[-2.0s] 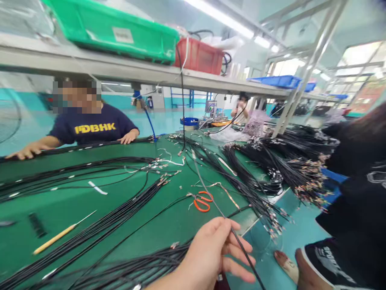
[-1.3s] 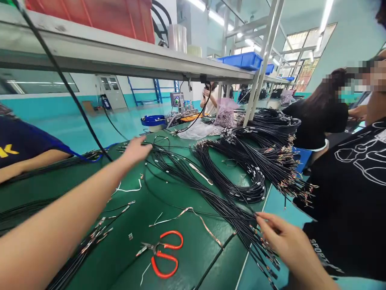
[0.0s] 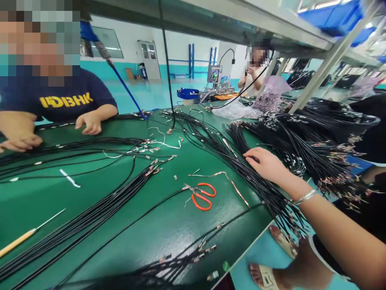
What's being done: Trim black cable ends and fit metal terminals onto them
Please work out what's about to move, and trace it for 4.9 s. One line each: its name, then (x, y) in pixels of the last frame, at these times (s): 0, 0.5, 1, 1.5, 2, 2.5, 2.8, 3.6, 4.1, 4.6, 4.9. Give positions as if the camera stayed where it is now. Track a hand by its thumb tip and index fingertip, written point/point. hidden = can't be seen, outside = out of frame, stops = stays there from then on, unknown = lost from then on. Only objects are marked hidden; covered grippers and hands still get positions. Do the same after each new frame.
black cable with metal terminal: (124, 232) (124, 232) (106, 244) (82, 267) (83, 270) (76, 274) (79, 271) stops
right hand: (245, 160)/(241, 160) (201, 196)/(198, 191) (191, 193)/(185, 191) (150, 199)/(152, 197) (147, 212)/(150, 204) (147, 213)/(146, 204) (149, 211)/(147, 201) (146, 209)/(148, 200) (146, 211)/(150, 201) (150, 212)/(151, 204) (150, 213)/(150, 204)

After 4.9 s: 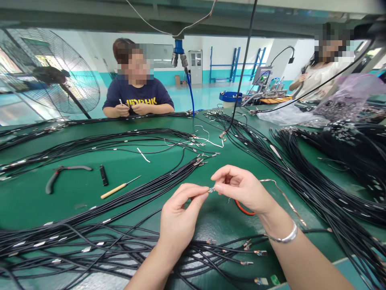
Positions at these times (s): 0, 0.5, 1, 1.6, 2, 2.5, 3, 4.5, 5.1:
orange-handled scissors: (243, 208) (243, 208) (244, 196) outside outside outside outside outside outside
black cable with metal terminal: (148, 217) (169, 212) (150, 220) (147, 221) (142, 226) (140, 228) (140, 227) (144, 228) (148, 235)
left hand: (206, 196)/(210, 194) (220, 231)/(225, 226) (204, 254)/(205, 251) (201, 275)/(204, 271) outside/(200, 289) outside outside outside (213, 275)/(209, 285)
right hand: (215, 189)/(214, 182) (237, 236)/(234, 234) (247, 199)/(242, 189) outside outside outside outside outside outside

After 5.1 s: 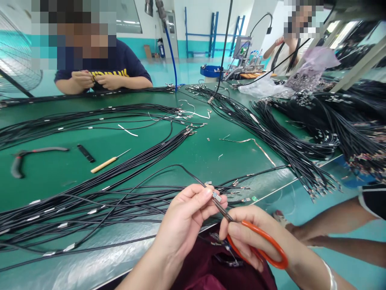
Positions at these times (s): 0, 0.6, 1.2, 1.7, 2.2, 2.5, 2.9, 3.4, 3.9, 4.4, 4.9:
orange-handled scissors: (249, 234) (249, 233) (238, 154) (238, 128) stops
black cable with metal terminal: (153, 175) (155, 175) (151, 166) (138, 167) (152, 163) (154, 164) (160, 162) (155, 160) stops
left hand: (211, 190)/(210, 197) (214, 192)/(213, 200) (205, 174)/(200, 172) (192, 143)/(190, 145) (196, 149)/(193, 133) (200, 137)/(202, 131) (207, 135)/(211, 137) (204, 139)/(209, 136) (203, 141)/(205, 135) (201, 143)/(204, 140) (201, 142)/(205, 137)
right hand: (225, 228)/(222, 242) (224, 226)/(223, 237) (237, 159)/(229, 151) (196, 137)/(197, 142) (196, 139)/(192, 143) (218, 120)/(215, 121) (212, 120)/(208, 130) (205, 131)/(210, 138) (205, 130)/(212, 138) (205, 130)/(212, 138) (206, 133)/(208, 136)

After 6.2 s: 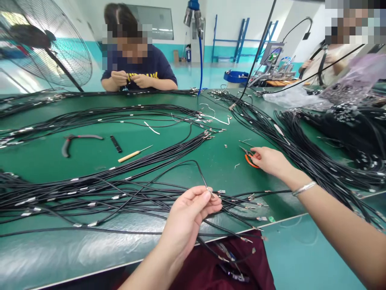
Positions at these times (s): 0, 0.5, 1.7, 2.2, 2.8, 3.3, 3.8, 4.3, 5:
orange-handled scissors: (251, 159) (233, 219) (226, 223) (229, 224) (228, 223) (227, 223) (249, 169) (269, 144) (269, 144)
black cable with metal terminal: (165, 172) (163, 171) (164, 167) (164, 167) (165, 167) (164, 166) (165, 170) (172, 167) (232, 174)
left hand: (211, 193)/(210, 192) (205, 197)/(205, 194) (205, 199)/(205, 197) (205, 199)/(205, 197) (206, 199)/(206, 198) (205, 198)/(205, 197) (206, 196)/(210, 194) (230, 183)/(231, 181) (216, 176)/(223, 173)
right hand: (253, 158)/(249, 152) (219, 217)/(220, 207) (215, 213)/(217, 212) (218, 215)/(221, 216) (219, 215)/(220, 216) (216, 214)/(218, 216) (246, 172)/(242, 164) (230, 186)/(230, 187) (266, 180)/(267, 186)

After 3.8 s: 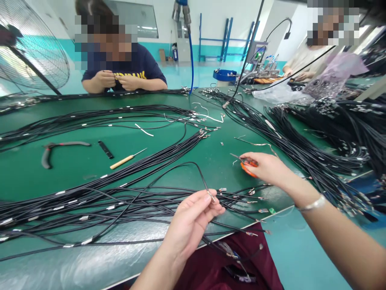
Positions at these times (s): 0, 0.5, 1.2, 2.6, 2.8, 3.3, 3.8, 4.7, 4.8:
orange-handled scissors: (247, 164) (264, 138) stops
black cable with metal terminal: (165, 172) (173, 168) (234, 170) (152, 173) (153, 174) (166, 176) (178, 169) stops
left hand: (210, 195)/(214, 192) (233, 179)/(234, 177) (218, 173)/(225, 170) (187, 152)/(187, 157) (190, 155)/(191, 154) (199, 159)/(202, 162) (223, 147)/(229, 143) (223, 151)/(225, 150) (223, 151)/(225, 151)
right hand: (245, 167)/(240, 160) (233, 182)/(232, 183) (267, 174)/(268, 179) (240, 142)/(234, 142) (220, 140)/(215, 141) (219, 145)/(215, 145) (229, 145)/(227, 141) (230, 147)/(230, 145) (229, 147)/(230, 145)

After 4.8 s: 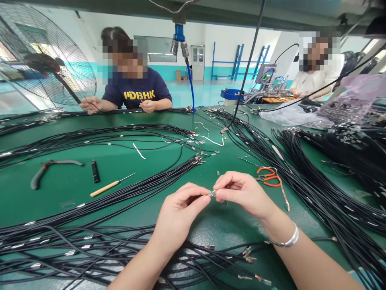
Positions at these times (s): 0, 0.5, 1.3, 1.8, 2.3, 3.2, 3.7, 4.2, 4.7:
orange-handled scissors: (267, 176) (267, 176) (267, 176) (267, 176) (264, 176) outside outside outside outside
black cable with metal terminal: (148, 226) (195, 196) (201, 191) (185, 215) (145, 229) (141, 236) (137, 236) (138, 237) (136, 243)
left hand: (210, 199)/(213, 198) (208, 199)/(209, 197) (200, 199)/(201, 195) (216, 232)/(217, 225) (205, 245)/(207, 250) (202, 274)/(202, 277) (199, 287)/(198, 282) (203, 289)/(201, 286) (205, 289)/(204, 288)
right hand: (216, 196)/(218, 192) (214, 197)/(215, 192) (213, 191)/(215, 189) (224, 237)/(227, 235) (272, 178)/(262, 171) outside/(224, 283) outside outside outside

